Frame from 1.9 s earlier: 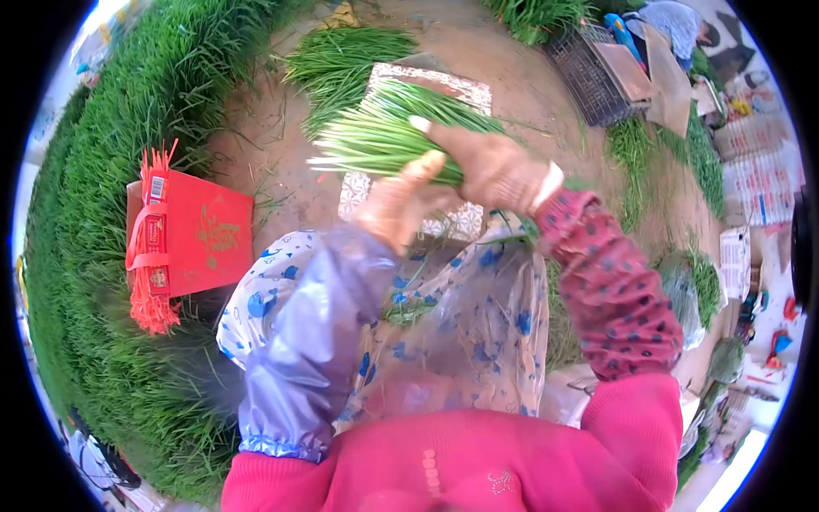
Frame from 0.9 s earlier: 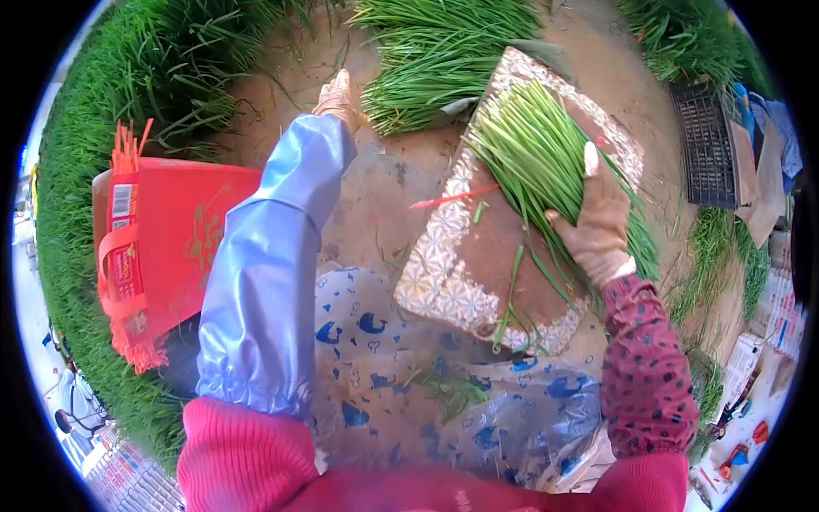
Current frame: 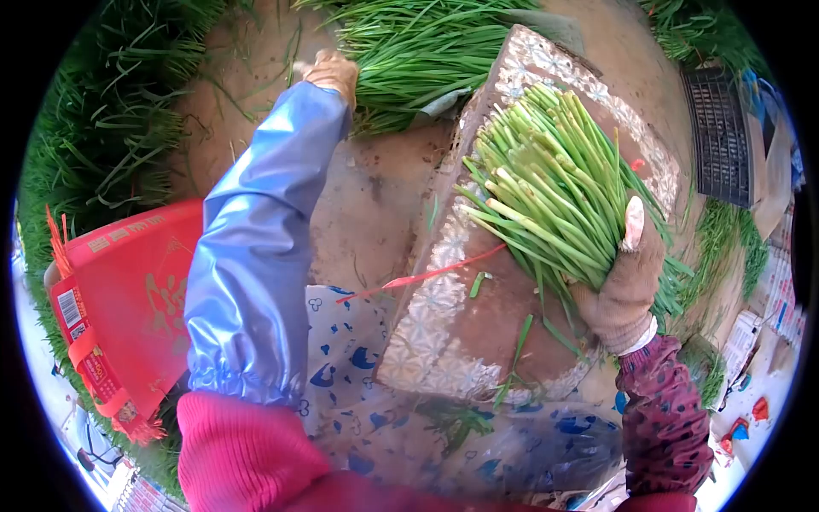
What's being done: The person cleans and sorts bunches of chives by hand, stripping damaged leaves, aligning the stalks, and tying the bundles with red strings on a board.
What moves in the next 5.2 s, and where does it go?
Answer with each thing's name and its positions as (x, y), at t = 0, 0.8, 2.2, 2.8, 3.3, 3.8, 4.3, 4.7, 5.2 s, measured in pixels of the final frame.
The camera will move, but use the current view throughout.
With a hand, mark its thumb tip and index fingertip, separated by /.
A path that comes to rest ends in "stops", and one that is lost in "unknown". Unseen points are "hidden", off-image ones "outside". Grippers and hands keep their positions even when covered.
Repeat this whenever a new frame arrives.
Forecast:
bunch of chives: (563, 198) (562, 195) (595, 225) stops
bunch of chives: (403, 79) (431, 72) (390, 45) (419, 54) (423, 61) (471, 28) (712, 31) hidden outside
left hand: (339, 98)/(342, 71) (381, 64)/(381, 61) (392, 59)/(374, 25) (389, 67)/(376, 31) (389, 61)/(390, 40) (396, 94)/(395, 92) (354, 139)/(345, 119) outside/(686, 421) outside
right hand: (584, 267)/(635, 197) (584, 265)/(638, 200) (407, 49)/(379, 15) (396, 38)/(393, 28) (370, 45)/(373, 32) outside (730, 36)/(728, 31) unknown

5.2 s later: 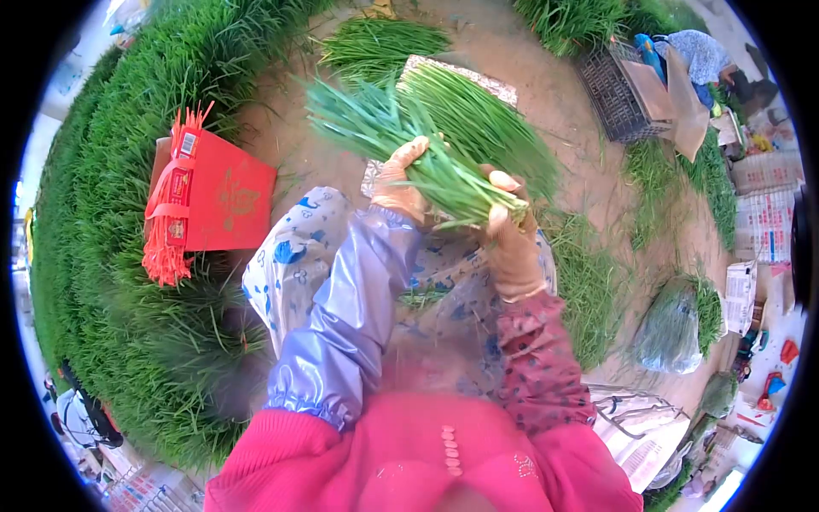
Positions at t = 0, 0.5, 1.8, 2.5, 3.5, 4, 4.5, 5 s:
bunch of chives: (416, 151) (465, 108) (548, 190) (399, 205) (534, 302) (519, 233) (517, 261) (516, 279)
left hand: (418, 140)/(433, 135) (482, 169)/(470, 128) (498, 285)/(505, 246) (423, 227)/(436, 222) (474, 326)/(498, 297) (460, 226)/(512, 193) (467, 233)/(530, 228) (448, 253)/(520, 246)
right hand: (498, 210)/(497, 173) (462, 138)/(469, 97) (517, 162)/(516, 161) (472, 323)/(460, 278) (598, 285)/(593, 278) (656, 318)/(652, 305) (579, 296)/(608, 280) (606, 302)/(608, 298)

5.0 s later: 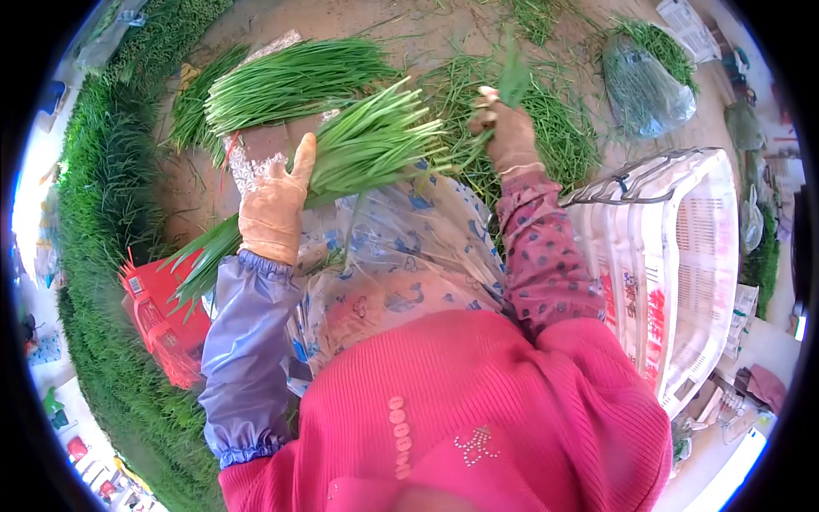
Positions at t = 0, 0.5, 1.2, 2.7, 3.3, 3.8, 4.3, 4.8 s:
bunch of chives: (346, 156) (364, 162) (362, 199) (367, 207) (355, 201) (338, 186) (344, 197) (363, 212)
left hand: (271, 192)/(309, 133) (293, 194)/(328, 141) (312, 206)/(357, 160) (327, 274)/(325, 242) (329, 290)/(336, 262) (327, 275)/(330, 246) (329, 288)/(333, 255) (331, 289)/(333, 262)
right hand: (486, 95)/(485, 90) (446, 163)/(453, 162) (449, 143)/(453, 140) (443, 108)/(437, 100) (399, 118)/(391, 115) (414, 141)/(411, 94) (472, 77)/(461, 69) (437, 133)/(430, 114)

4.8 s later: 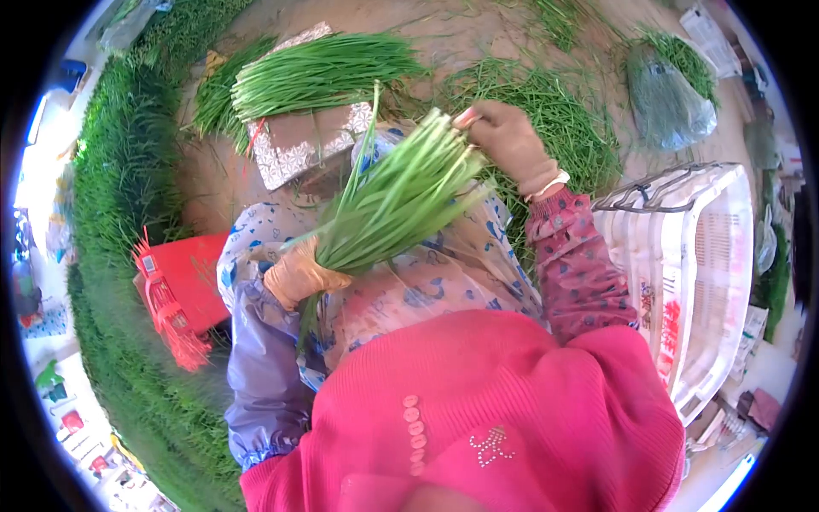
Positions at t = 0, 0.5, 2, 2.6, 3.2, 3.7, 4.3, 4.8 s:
bunch of chives: (390, 202) (395, 203) (426, 199) (424, 185) (393, 172) (437, 188) (299, 121) (412, 79)
left hand: (353, 278)/(357, 251) (353, 282)/(363, 252) (394, 283)/(402, 245) (420, 196)/(378, 134) (406, 198)/(376, 144) (470, 227)/(386, 45) (319, 99)/(303, 75) (289, 87)/(291, 91)
right hand: (468, 129)/(463, 110) (465, 106)/(453, 98) (489, 117)/(433, 86) (452, 113)/(423, 104) (352, 117)/(340, 97) (380, 100)/(349, 76) (331, 169)/(329, 47) (409, 93)/(404, 61)

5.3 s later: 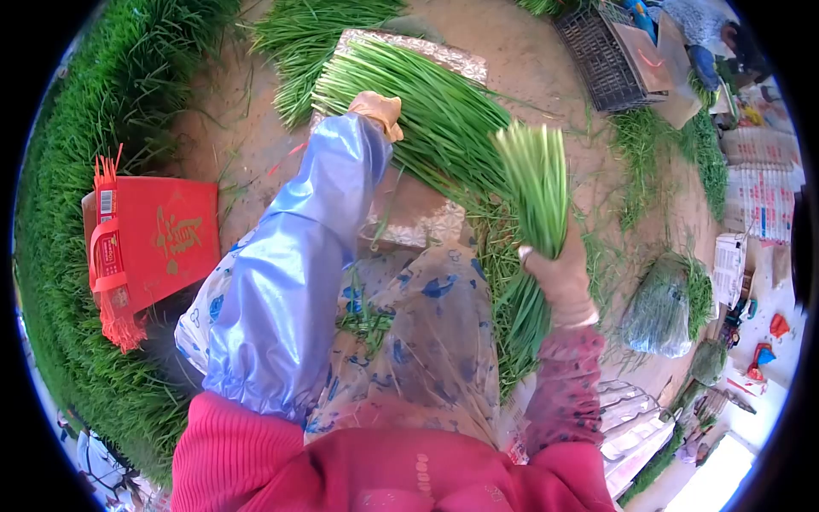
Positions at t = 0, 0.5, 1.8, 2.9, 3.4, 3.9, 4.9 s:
bunch of chives: (422, 115) (422, 115) (403, 111) (411, 120) (415, 124) (416, 130) (412, 117)
bunch of chives: (535, 230) (401, 71) hidden hidden hidden hidden hidden
red tying string: (294, 151) (294, 151) (294, 151) (294, 151) (427, 67) (407, 65) (386, 67)
left hand: (399, 113)/(391, 124) (382, 110)/(389, 125) (371, 114)/(406, 63) (386, 83)/(416, 51) (385, 97)/(413, 76) (391, 104)/(413, 74) (378, 105)/(395, 73)
right hand: (528, 248)/(553, 202) (423, 100)/(431, 56) (411, 117)/(413, 78) (416, 91)/(414, 91) (453, 89)/(452, 93) (416, 76)/(422, 73) (400, 72)/(406, 77)

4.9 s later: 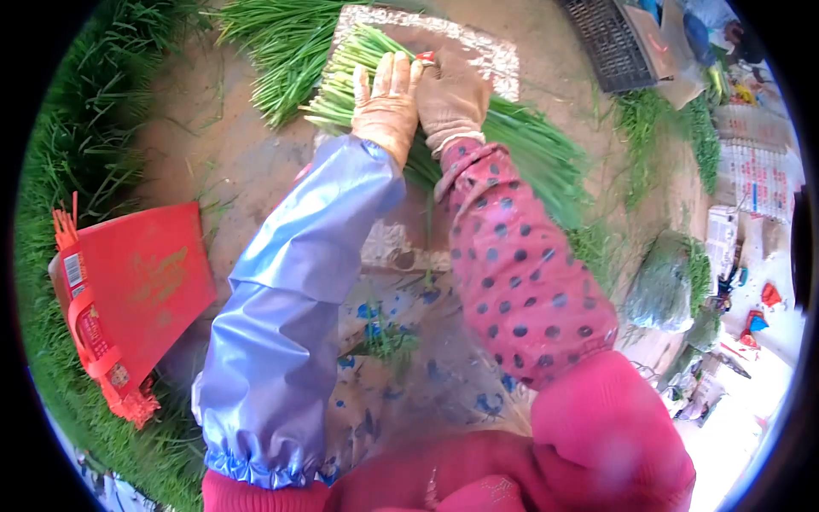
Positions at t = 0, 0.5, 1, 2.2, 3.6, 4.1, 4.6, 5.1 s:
bunch of chives: (448, 122) (416, 132) (419, 132) (445, 126) (449, 129) (497, 137) (482, 153) (457, 167)
red tying string: (425, 60) (308, 171) (357, 171) (452, 71) (443, 59) (458, 63) (388, 129) (431, 163)
left hand: (395, 102)/(415, 62) (290, 176)/(283, 156) (346, 214)/(345, 212) (433, 86)/(403, 44) (417, 84)/(401, 49) (402, 101)/(417, 60) (366, 147)/(376, 138) (392, 158)/(402, 146)
right hand: (429, 63)/(434, 68) (427, 59)/(432, 55) (427, 60)/(432, 58) (427, 64)/(431, 64) (431, 70)/(426, 70) (445, 67)/(448, 63) (400, 146)/(398, 135) (523, 123)/(525, 118)

